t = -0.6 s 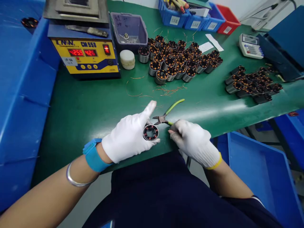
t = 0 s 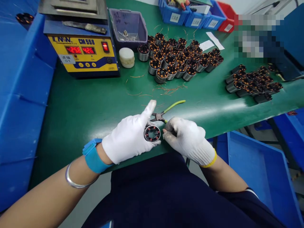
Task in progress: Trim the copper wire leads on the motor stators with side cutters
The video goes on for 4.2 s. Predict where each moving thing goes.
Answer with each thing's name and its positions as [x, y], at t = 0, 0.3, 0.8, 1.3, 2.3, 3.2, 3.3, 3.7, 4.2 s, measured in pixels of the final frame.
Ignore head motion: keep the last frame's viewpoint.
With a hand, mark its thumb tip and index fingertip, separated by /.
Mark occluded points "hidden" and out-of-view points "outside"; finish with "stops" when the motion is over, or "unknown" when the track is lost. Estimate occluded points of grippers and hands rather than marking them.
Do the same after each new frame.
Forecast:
copper-wound motor stator: [152, 134] [151, 132] [150, 133] [155, 137] [155, 135] [166, 146] [165, 141] [167, 151] [160, 150]
left hand: [155, 137]/[153, 100] [153, 139]/[153, 102] [159, 140]/[160, 118] [156, 136]/[159, 135] [160, 148]/[164, 116] [165, 159]/[154, 151] [165, 128]/[160, 138] [163, 168]/[161, 167] unknown
right hand: [167, 130]/[170, 131] [164, 148]/[165, 118] [160, 136]/[158, 137] [172, 136]/[168, 138] [159, 136]/[162, 143] [176, 142]/[175, 153] [174, 147]/[176, 156] [179, 143]/[175, 153] [171, 145]/[173, 155]

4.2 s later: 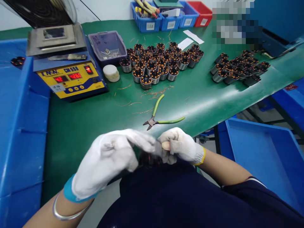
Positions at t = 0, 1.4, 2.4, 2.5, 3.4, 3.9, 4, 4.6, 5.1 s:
green-handled side cutters: [155, 120] [155, 120] [151, 130] [146, 133] [150, 121] stops
copper-wound motor stator: [150, 154] [119, 127] [120, 125] [120, 124] [115, 130] [177, 90] [204, 82] [219, 73] [219, 73]
copper-wound motor stator: [146, 82] [146, 82] [146, 82] [146, 82] [146, 82] [146, 82] [146, 82] [147, 81] [137, 137]
right hand: [159, 147]/[166, 156] [171, 137]/[157, 108] [156, 146]/[143, 131] [151, 151]/[141, 139] [148, 130]/[147, 112] [172, 97]/[173, 84] [196, 86]/[202, 75] [147, 93]/[146, 78] [145, 142]/[138, 134]

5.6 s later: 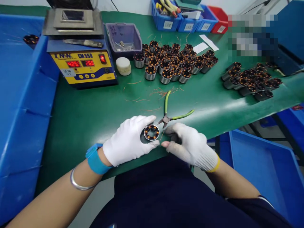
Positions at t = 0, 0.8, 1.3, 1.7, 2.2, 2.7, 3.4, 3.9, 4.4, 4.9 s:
copper-wound motor stator: [151, 133] [147, 131] [146, 132] [146, 131] [144, 131] [146, 133] [149, 135] [148, 135] [152, 137] [158, 141]
left hand: [156, 141]/[153, 118] [153, 134]/[152, 112] [149, 134]/[149, 106] [152, 136]/[148, 107] [150, 135]/[149, 111] [150, 135]/[153, 130] [153, 134]/[154, 135] [154, 146]/[155, 116] [154, 131]/[153, 128] [148, 130]/[150, 140]
right hand: [161, 140]/[166, 131] [153, 126]/[156, 131] [148, 125]/[149, 123] [167, 133]/[167, 134] [153, 133]/[151, 129] [162, 134]/[158, 136] [152, 141]/[158, 142] [153, 138]/[155, 141] [160, 143]/[162, 147] [167, 147]/[170, 153]

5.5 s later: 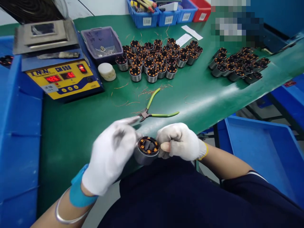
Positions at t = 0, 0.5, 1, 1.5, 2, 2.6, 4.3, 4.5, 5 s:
green-handled side cutters: [148, 113] [148, 113] [148, 113] [148, 113] [148, 113] [156, 94] [173, 99] stops
copper-wound motor stator: [147, 149] [144, 147] [145, 142] [127, 130] [121, 124] [119, 122] [127, 122] [191, 85] [221, 78]
left hand: [137, 135]/[135, 146] [149, 155]/[154, 139] [152, 145]/[150, 131] [136, 132]/[130, 123] [127, 124]/[125, 122] [123, 119]/[127, 122] [100, 103]/[99, 99] [108, 104]/[107, 103] [128, 113]/[129, 115]
right hand: [158, 149]/[165, 154] [152, 149]/[160, 152] [157, 137]/[152, 136] [168, 129]/[164, 116] [170, 119]/[156, 100] [162, 102]/[159, 86] [125, 124]/[123, 111] [188, 87]/[192, 75] [151, 83]/[145, 65]

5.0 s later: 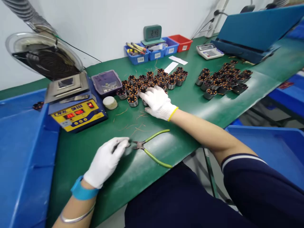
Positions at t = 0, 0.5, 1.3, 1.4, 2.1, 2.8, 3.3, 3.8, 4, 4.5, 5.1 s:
copper-wound motor stator: [146, 101] [128, 160] [137, 155] [138, 156] [139, 156] [136, 157] stops
left hand: [126, 138]/[128, 138] [91, 136]/[104, 125] [145, 161]/[135, 133] [145, 160]/[136, 133] [145, 161]/[135, 132] [142, 164]/[131, 130] [141, 164]/[130, 129] [140, 165]/[129, 129] [140, 164]/[130, 130] [139, 162]/[139, 146] [143, 172]/[135, 142]
right hand: [146, 107]/[140, 94] [131, 164]/[115, 163] [142, 151]/[144, 150] [144, 149]/[147, 151] [150, 145]/[156, 145] [149, 151]/[151, 153] [134, 148]/[132, 147] [138, 150]/[139, 154] [140, 149]/[140, 151] [148, 157]/[149, 159] [144, 174]/[142, 141]

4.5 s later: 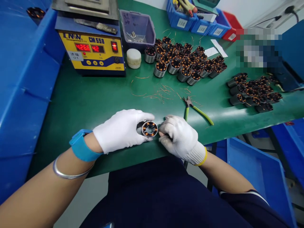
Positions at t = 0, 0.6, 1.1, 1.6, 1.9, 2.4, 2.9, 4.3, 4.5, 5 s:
copper-wound motor stator: [149, 129] [149, 129] [149, 132] [152, 132] [153, 132] [152, 132] [160, 139] [164, 151] [158, 143] [156, 139]
left hand: [152, 135]/[154, 120] [154, 146]/[153, 113] [157, 135]/[159, 127] [155, 131]/[157, 132] [156, 131]/[156, 132] [154, 141]/[158, 114] [164, 136]/[159, 127] [170, 146]/[164, 145] [160, 147]/[169, 134] [163, 141]/[164, 129]
right hand: [161, 134]/[160, 136] [158, 148]/[165, 115] [160, 133]/[156, 133] [176, 131]/[171, 124] [160, 140]/[163, 135] [156, 133]/[160, 139] [169, 141]/[169, 148] [174, 146]/[175, 151] [168, 145]/[171, 149] [170, 139]/[166, 136]

